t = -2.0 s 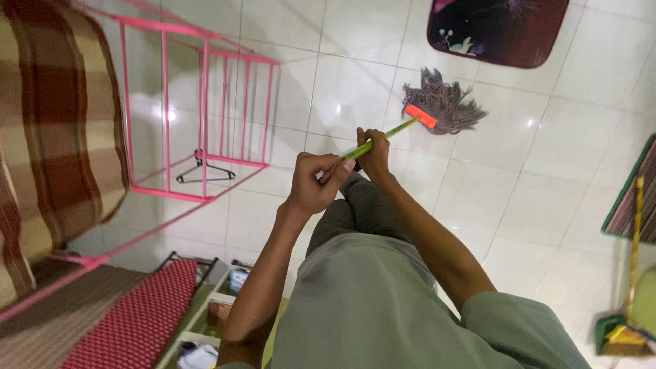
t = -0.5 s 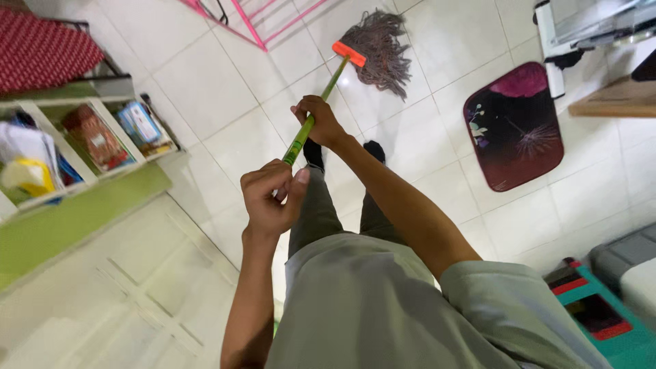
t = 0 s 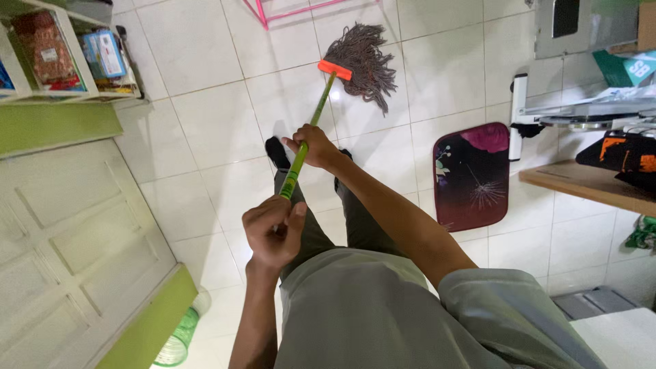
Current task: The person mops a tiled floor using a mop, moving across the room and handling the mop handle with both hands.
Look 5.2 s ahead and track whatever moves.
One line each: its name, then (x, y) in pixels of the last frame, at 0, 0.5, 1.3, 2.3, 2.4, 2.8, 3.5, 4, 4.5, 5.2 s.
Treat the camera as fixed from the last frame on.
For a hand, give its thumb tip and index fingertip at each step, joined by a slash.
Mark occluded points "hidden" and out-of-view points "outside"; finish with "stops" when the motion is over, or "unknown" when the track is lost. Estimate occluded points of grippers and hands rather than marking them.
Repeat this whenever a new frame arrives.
string mop with green handle and orange clamp: (335, 71) (334, 64) (345, 71) (361, 27) (362, 15) (349, 28) (305, 75) (309, 52) (323, 10) (297, 60)
left hand: (300, 204)/(280, 231) (339, 198)/(323, 225) (338, 210)/(331, 242) (367, 176)/(352, 199) (374, 165)/(365, 187) (373, 169)/(361, 193) (333, 194)/(332, 222) (362, 179)/(359, 207) (386, 121)/(381, 148) (359, 163)/(361, 188)
right hand: (285, 142)/(304, 150) (309, 133)/(318, 137) (322, 156)/(335, 158) (344, 121)/(355, 122) (346, 107)/(358, 99) (338, 114)/(347, 107) (314, 148)/(318, 146) (331, 130)/(333, 127) (338, 105)/(340, 88) (321, 140)/(329, 139)

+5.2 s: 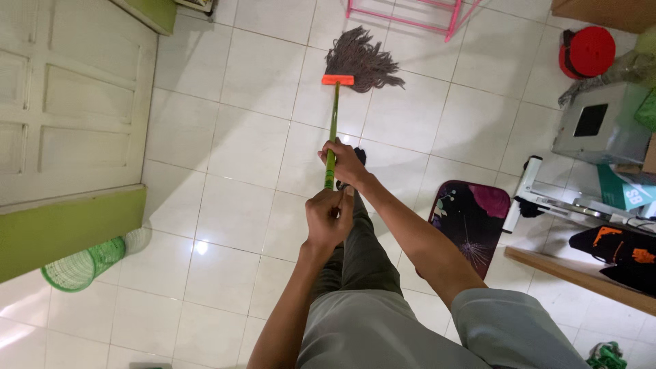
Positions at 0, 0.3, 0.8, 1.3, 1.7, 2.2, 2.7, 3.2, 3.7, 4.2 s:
string mop with green handle and orange clamp: (337, 80) (309, 93) (346, 80) (355, 21) outside outside outside outside outside outside
left hand: (350, 189)/(341, 211) (340, 193)/(331, 215) (394, 186)/(382, 207) (423, 132)/(408, 151) (419, 84)/(406, 106) (424, 53)/(417, 75) (441, 61)/(437, 83) (449, 76)/(438, 98) (423, 49)/(420, 74) (407, 9)/(404, 35)
right hand: (319, 154)/(325, 156) (305, 165)/(311, 164) (336, 154)/(346, 157) (354, 111)/(362, 113) (352, 75)/(359, 78) (354, 54)/(362, 54) (364, 75)/(371, 75) (368, 79)/(377, 79) (358, 65)/(368, 65) (343, 35)/(352, 34)

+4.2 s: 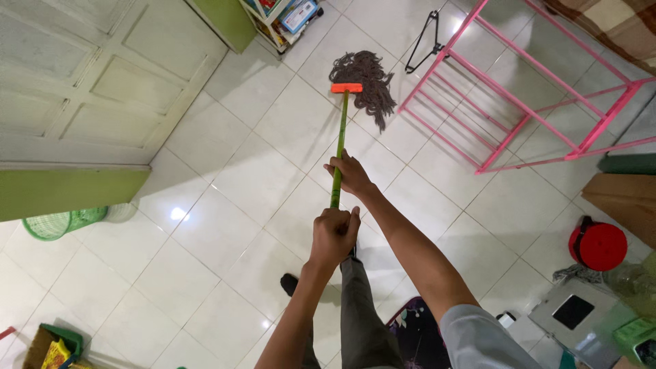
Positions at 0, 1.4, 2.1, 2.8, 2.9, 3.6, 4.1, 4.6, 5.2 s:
string mop with green handle and orange clamp: (346, 88) (334, 119) (313, 196) (300, 202) (299, 204) (287, 172) (282, 152) (282, 169) (256, 214)
left hand: (358, 211)/(345, 231) (367, 233)/(356, 248) (320, 329)/(307, 339) (287, 345)/(277, 355) (290, 346)/(279, 356) (294, 312)/(284, 322) (292, 284)/(279, 297) (292, 302)/(284, 314) (275, 346)/(267, 358)
right hand: (325, 168)/(335, 171) (342, 194)/(338, 180) (318, 250)/(315, 244) (307, 257)/(303, 247) (300, 255)/(303, 248) (295, 222)/(299, 217) (292, 205)/(297, 201) (291, 221)/(292, 221) (273, 257)/(275, 255)

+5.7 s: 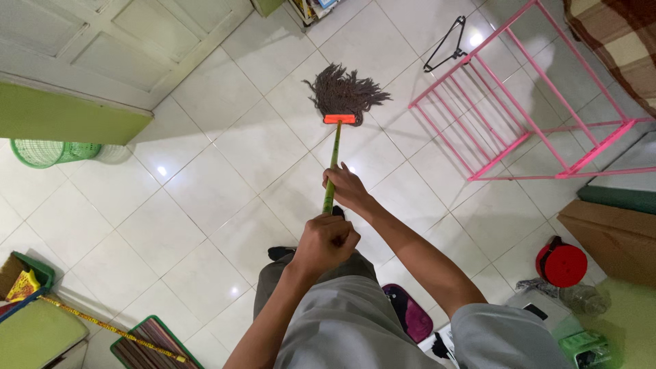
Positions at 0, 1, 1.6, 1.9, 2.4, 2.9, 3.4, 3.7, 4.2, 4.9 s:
string mop with green handle and orange clamp: (339, 119) (361, 41) (365, 27) (371, 40) (378, 65) (363, 89) (379, 76) (404, 67) (428, 67) (418, 73)
left hand: (351, 232)/(341, 240) (367, 144)/(356, 154) (375, 121)/(359, 130) (376, 133)/(359, 142) (366, 153)/(350, 158) (323, 164)/(304, 168) (335, 149)/(322, 159) (356, 146)/(341, 155) (387, 147)/(371, 157) (398, 151)/(380, 163)
right hand: (325, 181)/(328, 181) (339, 117)/(338, 116) (346, 106)/(346, 105) (351, 114)/(352, 114) (353, 127)/(355, 129) (332, 143)/(337, 144) (343, 132)/(347, 134) (361, 129)/(364, 130) (378, 131)/(382, 133) (375, 137)/(376, 139)

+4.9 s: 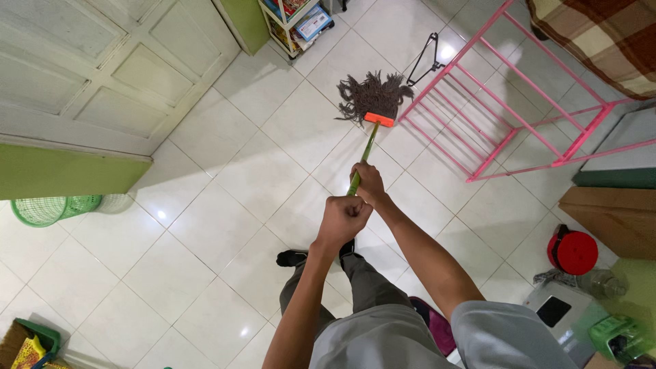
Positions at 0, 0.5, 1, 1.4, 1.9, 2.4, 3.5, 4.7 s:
string mop with green handle and orange clamp: (379, 120) (349, 134) (324, 141) (323, 144) (325, 141) (331, 141) (319, 159) (190, 182)
left hand: (367, 204)/(352, 218) (340, 207)/(324, 219) (300, 212)/(281, 220) (286, 208)/(266, 215) (271, 214)/(259, 218) (270, 198)/(248, 203) (268, 255)/(249, 255) (187, 224)/(200, 219)
right hand: (352, 177)/(353, 178) (327, 183)/(330, 182) (307, 188)/(309, 183) (294, 188)/(298, 188) (287, 184)/(292, 189) (289, 175)/(294, 184) (281, 206)/(286, 207) (126, 264)/(122, 268)

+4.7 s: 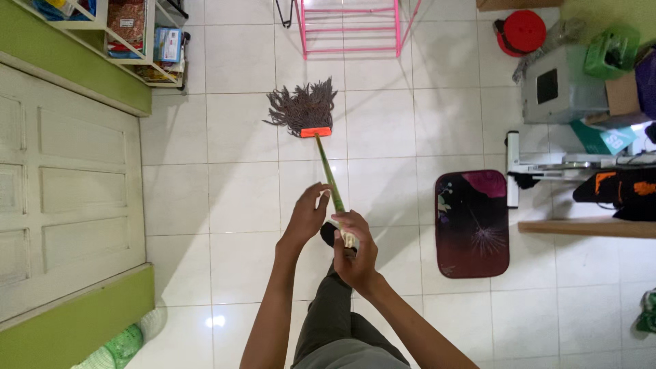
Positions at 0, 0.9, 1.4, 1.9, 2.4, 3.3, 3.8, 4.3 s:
string mop with green handle and orange clamp: (316, 132) (293, 111) (279, 81) (278, 85) (289, 87) (273, 35) (255, 63) (256, 94)
left hand: (328, 192)/(330, 183) (322, 182)/(321, 171) (312, 157)/(309, 143) (311, 151)/(302, 140) (305, 151)/(306, 142) (294, 117)/(297, 99) (276, 133)/(282, 116) (277, 157)/(281, 146)
right hand: (338, 233)/(344, 228) (303, 219)/(310, 242) (300, 185)/(307, 204) (284, 162)/(289, 182) (276, 162)/(276, 174) (265, 107)/(268, 126) (236, 124)/(237, 138) (237, 160)/(237, 179)

